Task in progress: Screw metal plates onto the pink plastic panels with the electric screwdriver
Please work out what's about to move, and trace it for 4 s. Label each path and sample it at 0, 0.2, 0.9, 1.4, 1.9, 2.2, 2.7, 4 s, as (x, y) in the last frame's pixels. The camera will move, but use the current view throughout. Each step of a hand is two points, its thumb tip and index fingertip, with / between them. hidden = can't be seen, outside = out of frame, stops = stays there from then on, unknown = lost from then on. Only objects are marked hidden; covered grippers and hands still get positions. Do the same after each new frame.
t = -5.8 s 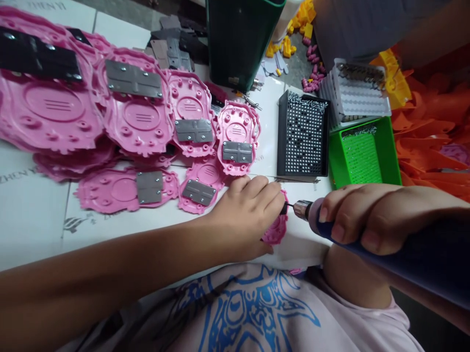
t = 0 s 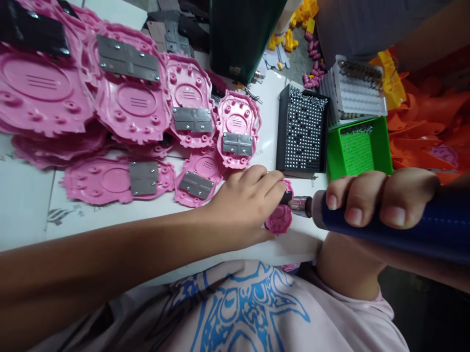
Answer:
blue electric screwdriver: (393, 219) (393, 216) (390, 244) (433, 218) (465, 198) outside outside outside
pink panel with black plate attached: (279, 210) (279, 210) (280, 210) (280, 210) (274, 230) (198, 192) (196, 182) (196, 182)
left hand: (275, 228)/(282, 186) (276, 227)/(282, 188) (276, 225)/(282, 188) (276, 226)/(281, 190) (271, 259)/(277, 206) (196, 219)/(203, 166) unknown
right hand: (459, 211)/(400, 229) (464, 201)/(399, 224) unknown

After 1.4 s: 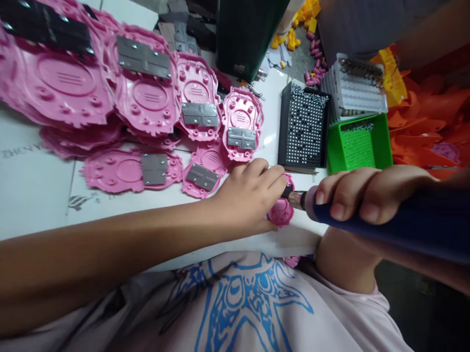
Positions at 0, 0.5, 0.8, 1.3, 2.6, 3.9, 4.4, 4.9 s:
blue electric screwdriver: (421, 201) (454, 185) outside outside outside outside outside outside
pink panel with black plate attached: (281, 203) (276, 221) (204, 184) (202, 170) stops
left hand: (278, 219)/(282, 184) (272, 247)/(278, 197) (202, 208)/(209, 158) unknown

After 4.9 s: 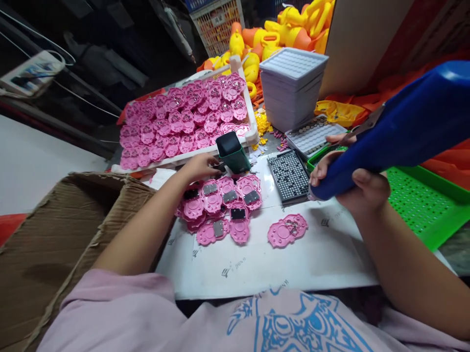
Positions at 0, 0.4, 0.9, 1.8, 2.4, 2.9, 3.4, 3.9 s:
blue electric screwdriver: (397, 132) (401, 132) (396, 134) (386, 143) (383, 141) (381, 142) (376, 145) (375, 143)
pink plastic panel: (287, 231) (287, 231) (296, 227) (296, 228) (290, 234) (293, 236) (296, 241) (300, 241)
black metal plate: hidden (233, 185) (287, 248) (292, 233) (283, 232) (286, 229) (298, 238) (301, 240)
left hand: (221, 172)/(221, 168) (238, 191)/(231, 181) (284, 252)/(292, 245) (300, 243)/(289, 230) (272, 237)/(287, 235) (285, 235)/(289, 225) (295, 237)/(302, 232) (302, 249)/(301, 241)
right hand: (353, 173)/(330, 141) (357, 171)/(339, 139) (358, 171)/(334, 136) (355, 170)/(333, 135) (351, 169)/(333, 135) (353, 169)/(335, 136) (355, 166)/(335, 136) (362, 158)/(338, 130)

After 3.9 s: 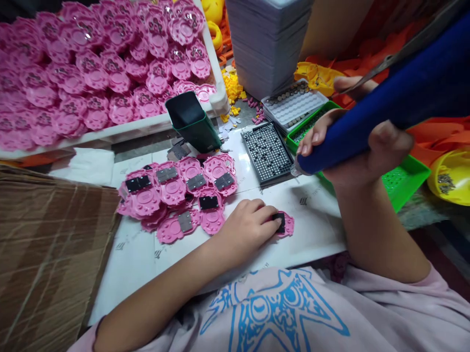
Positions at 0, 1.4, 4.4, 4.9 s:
pink plastic panel: (279, 225) (277, 215) (285, 219) (285, 218)
left hand: (281, 234)/(280, 224) (276, 226)/(280, 217) (284, 227)/(283, 213) (285, 226)/(280, 221)

